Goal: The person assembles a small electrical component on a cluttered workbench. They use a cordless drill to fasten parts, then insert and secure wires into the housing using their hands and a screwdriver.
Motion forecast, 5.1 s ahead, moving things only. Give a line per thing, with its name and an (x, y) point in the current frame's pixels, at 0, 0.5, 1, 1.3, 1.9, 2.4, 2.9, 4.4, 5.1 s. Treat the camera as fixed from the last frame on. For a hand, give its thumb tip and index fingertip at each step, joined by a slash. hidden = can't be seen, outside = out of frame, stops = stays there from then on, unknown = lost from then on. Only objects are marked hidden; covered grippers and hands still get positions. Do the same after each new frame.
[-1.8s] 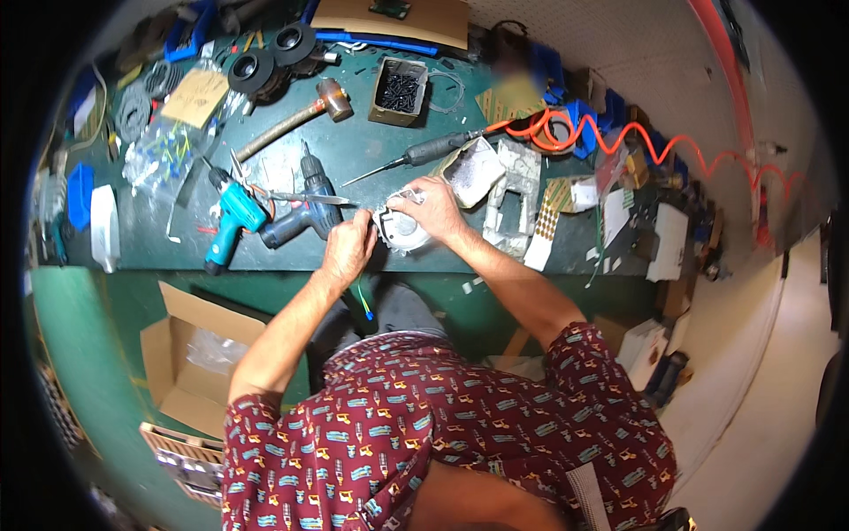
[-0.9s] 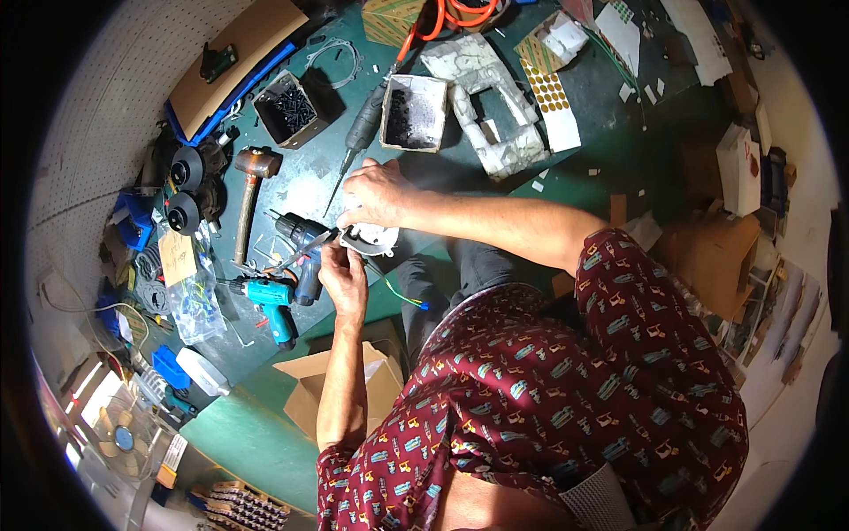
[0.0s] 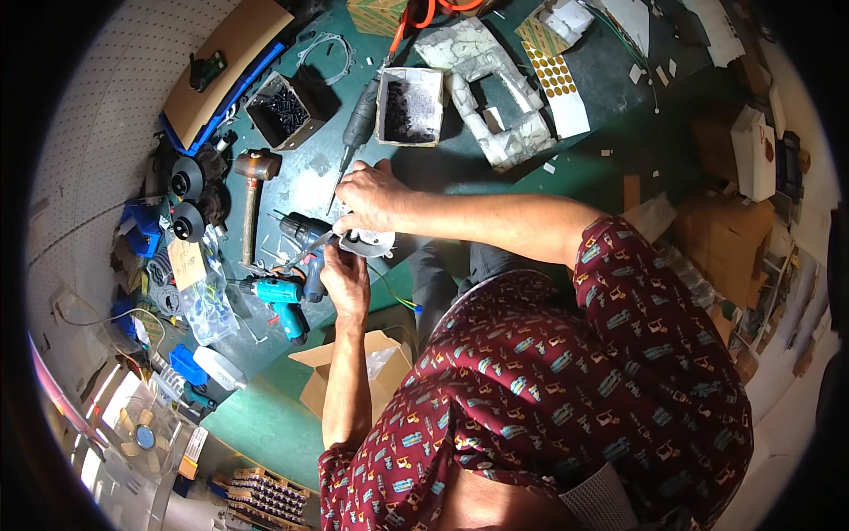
left hand: (359, 246)/(346, 242) (354, 246)/(350, 241) (360, 245)/(347, 233) (355, 249)/(343, 242) (355, 249)/(350, 239) (354, 249)/(352, 241) (351, 250)/(349, 245) (348, 254)/(352, 264) (349, 246)/(358, 249)

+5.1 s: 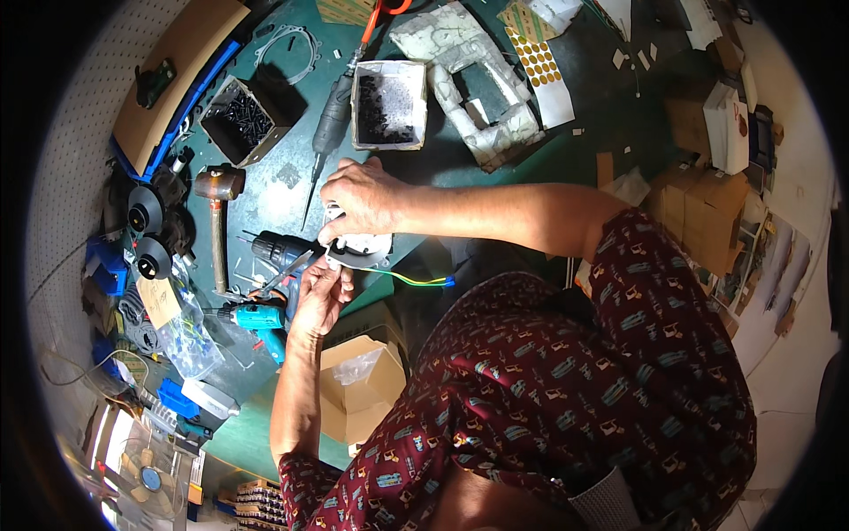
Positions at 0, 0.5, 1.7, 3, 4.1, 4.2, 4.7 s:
silver metal housing with wires: (358, 244) (334, 237) (342, 248) (349, 255) (357, 246) (357, 246) (372, 231)
left hand: (334, 261)/(344, 263) (333, 253)/(310, 247) (328, 262)/(324, 252) (330, 268)/(330, 262) (345, 263)/(346, 271) (346, 262)/(343, 270) (372, 267)/(373, 272)
right hand: (329, 245)/(343, 211) (308, 227)/(320, 200) (315, 240)/(328, 210) (323, 251)/(330, 219) (329, 246)/(332, 213) (329, 245)/(331, 212) (324, 246)/(310, 209)

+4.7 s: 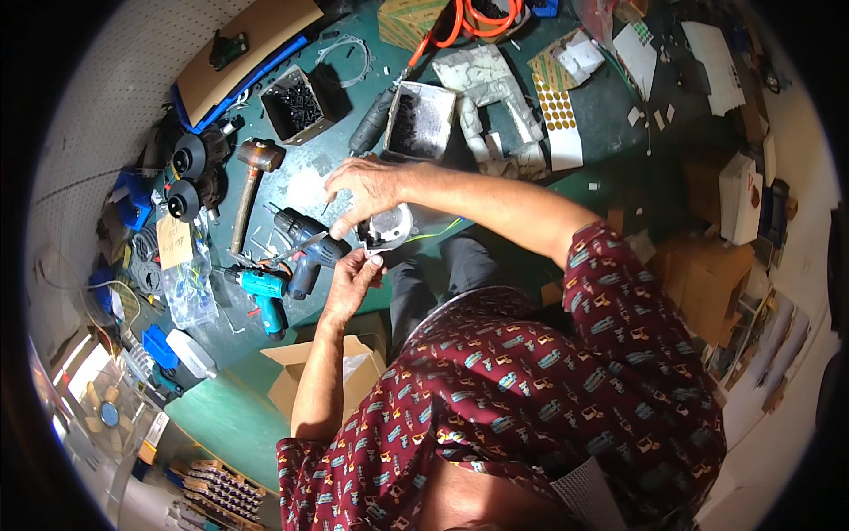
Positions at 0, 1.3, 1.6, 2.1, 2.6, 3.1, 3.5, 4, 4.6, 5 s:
silver metal housing with wires: (385, 226) (368, 230) (366, 238) stops
small glue tube: hidden hidden hidden hidden hidden hidden (311, 262) (349, 262) (345, 259) (352, 248)
left hand: (377, 259)/(378, 265) (344, 241)/(344, 250) (331, 270)/(333, 276) (43, 325)/(48, 318) unknown
right hand: (341, 227)/(336, 195) (368, 195)/(370, 175) (357, 151)/(357, 144) (431, 172)/(431, 172) (492, 223)/(489, 226) (445, 238)/(442, 241) (357, 274)/(355, 264) (391, 243)/(383, 243) (410, 221)/(404, 204) (400, 236)/(402, 222)

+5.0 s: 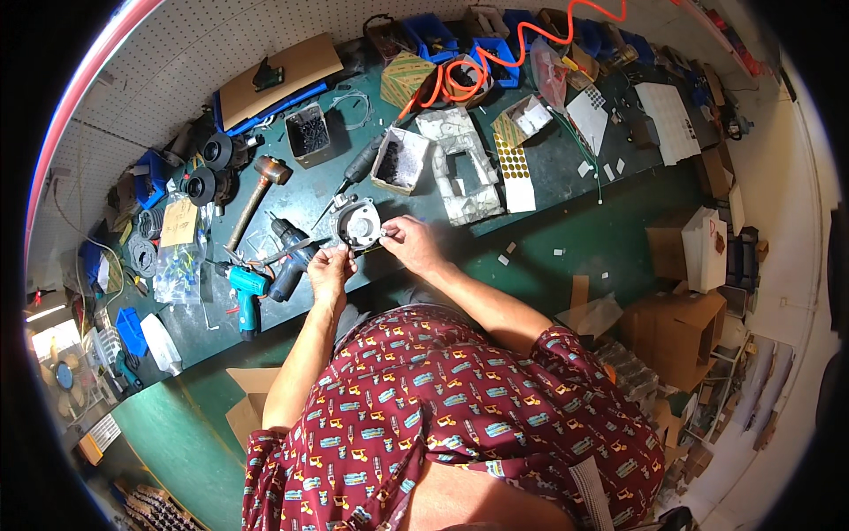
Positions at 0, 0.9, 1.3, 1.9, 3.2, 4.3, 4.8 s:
black round flanged cover: (202, 186) (202, 186) (202, 186) (202, 186) (201, 184) (284, 257) (351, 214)
left hand: (344, 244)/(344, 251) (349, 246)/(343, 256) (346, 248)/(345, 258) (346, 248)/(341, 254) (211, 194)/(221, 208) (252, 262)/(259, 240) (307, 220)/(304, 216)
right hand: (384, 239)/(386, 228) (385, 236)/(389, 230) (387, 235)/(390, 230) (384, 237)/(386, 229) (428, 242)/(434, 231) (392, 233)/(392, 226) (400, 238)/(399, 232)

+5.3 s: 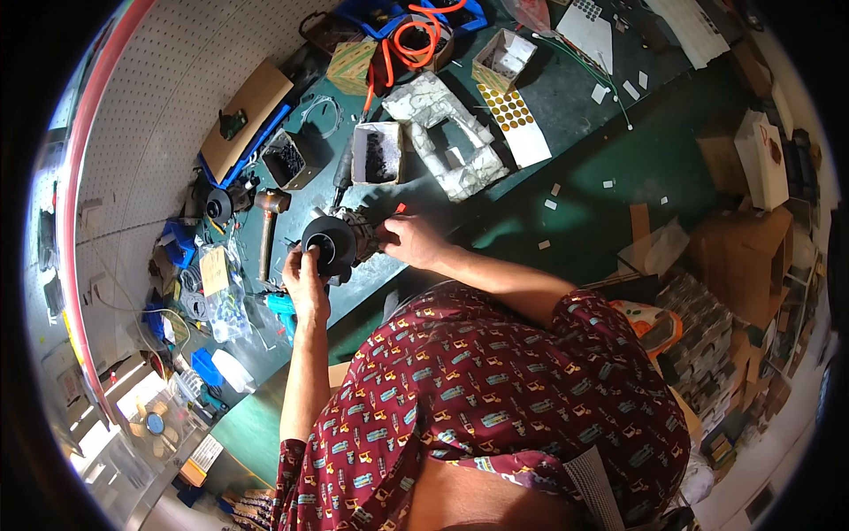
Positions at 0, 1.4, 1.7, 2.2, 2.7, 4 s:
silver metal housing with wires: (362, 236) (349, 247) (339, 245) (339, 222) stops
left hand: (309, 248)/(309, 243) (368, 261)/(359, 262) (368, 265)/(358, 260) (296, 172)/(291, 165) (304, 160)/(303, 153) (290, 170)/(289, 153)
right hand: (383, 245)/(385, 234) (394, 233)/(389, 225) (395, 236)/(391, 225) (391, 246)/(390, 233) (398, 252)/(399, 244) (309, 142)/(298, 158)

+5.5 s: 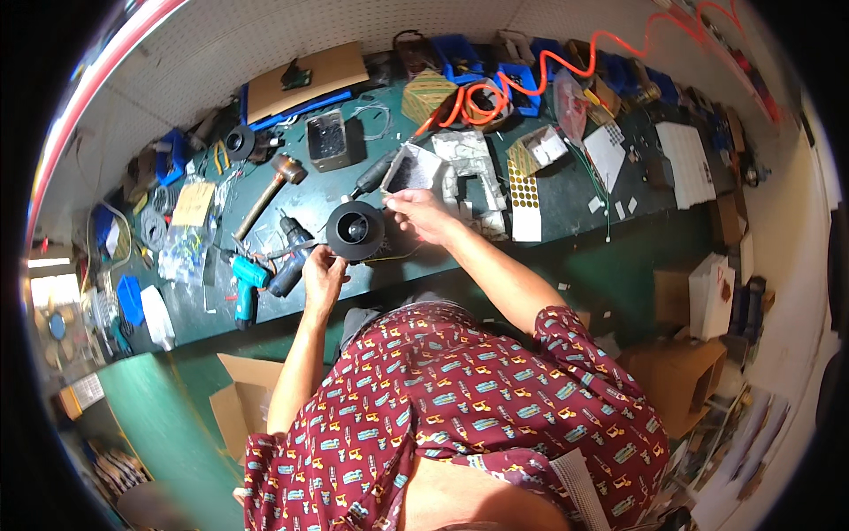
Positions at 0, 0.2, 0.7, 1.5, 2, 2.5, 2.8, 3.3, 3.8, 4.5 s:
silver metal housing with wires: (373, 251) (372, 236) (372, 242) (367, 239) (365, 237) (364, 226) (374, 234) stops
black round flanged cover: (356, 231) (354, 228) (348, 233) (351, 234) (355, 236) (355, 229) (364, 206) stops
left hand: (346, 252)/(341, 256) (345, 266)/(333, 258) (338, 268)/(335, 264) (338, 271)/(334, 269) (341, 272)/(334, 267) (341, 271)/(335, 263) (329, 260)/(325, 252) (344, 178)/(356, 177) (347, 214)/(346, 210) (356, 223)/(358, 208)
right hand: (389, 202)/(386, 204) (380, 201)/(375, 204) (368, 205)/(365, 210) (360, 213)/(357, 213) (368, 221)/(364, 217) (381, 198)/(372, 203) (394, 176)/(393, 176) (344, 177)/(340, 158) (451, 231)/(443, 233) (420, 246)/(417, 242)

